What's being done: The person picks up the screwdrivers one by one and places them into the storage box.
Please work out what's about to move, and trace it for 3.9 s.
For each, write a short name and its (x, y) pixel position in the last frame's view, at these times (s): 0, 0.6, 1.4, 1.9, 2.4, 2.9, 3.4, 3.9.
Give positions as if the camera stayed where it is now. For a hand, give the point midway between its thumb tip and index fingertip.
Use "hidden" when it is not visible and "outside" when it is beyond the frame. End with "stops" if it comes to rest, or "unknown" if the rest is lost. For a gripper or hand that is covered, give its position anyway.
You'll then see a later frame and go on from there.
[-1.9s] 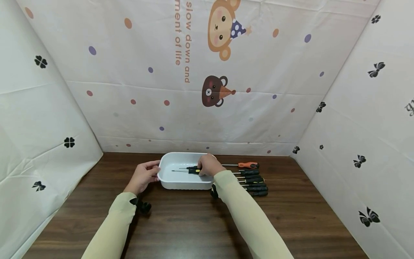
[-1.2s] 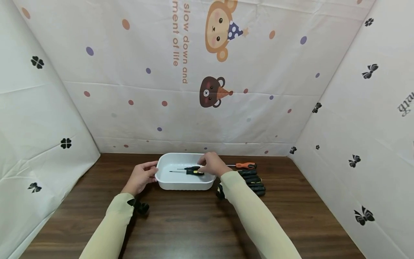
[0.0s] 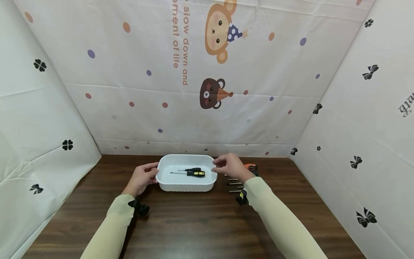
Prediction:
right hand: (213, 168) (223, 171) (238, 179) (244, 184) (251, 186) (257, 190) (259, 193) (258, 196)

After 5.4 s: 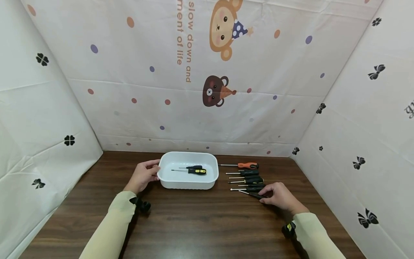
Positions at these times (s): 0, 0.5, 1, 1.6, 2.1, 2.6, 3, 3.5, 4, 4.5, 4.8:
small dark-handled screwdriver: (254, 195) (254, 195) (252, 192) (246, 186) (240, 181) (233, 175) (227, 174) (217, 172) (208, 171) (201, 170) (197, 171)
right hand: (262, 201) (263, 200) (259, 196) (255, 189) (248, 184) (242, 179) (235, 176) (224, 174) (215, 173) (207, 174) (204, 174)

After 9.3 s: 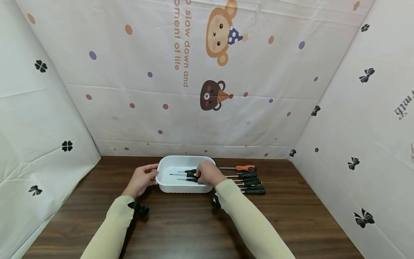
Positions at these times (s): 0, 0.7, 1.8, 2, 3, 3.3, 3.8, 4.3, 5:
right hand: (200, 181) (200, 177) (224, 177) (227, 179) (252, 185) (257, 187) (263, 189) (263, 190) (261, 194)

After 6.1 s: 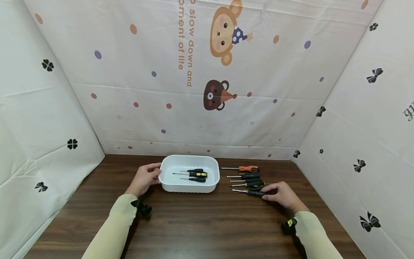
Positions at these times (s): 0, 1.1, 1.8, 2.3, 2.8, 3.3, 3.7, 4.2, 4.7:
larger dark-handled screwdriver: (251, 193) (247, 183) (239, 178) (232, 175) (223, 173) (215, 172) (209, 174) (201, 175) (197, 177)
right hand: (264, 197) (260, 187) (249, 181) (242, 177) (233, 176) (224, 176) (217, 177) (209, 177) (204, 178)

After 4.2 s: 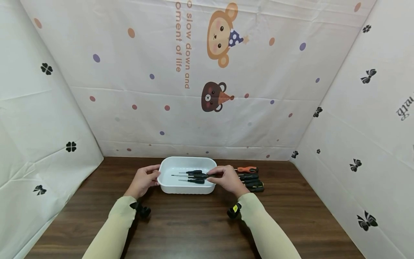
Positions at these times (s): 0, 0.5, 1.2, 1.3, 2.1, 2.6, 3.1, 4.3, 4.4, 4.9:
larger dark-handled screwdriver: (199, 176) (195, 178) (192, 180) (192, 180) (191, 183) stops
right hand: (208, 178) (202, 179) (198, 182) (198, 181) (201, 186) (201, 186) (200, 186) (202, 185) (203, 184) (208, 179)

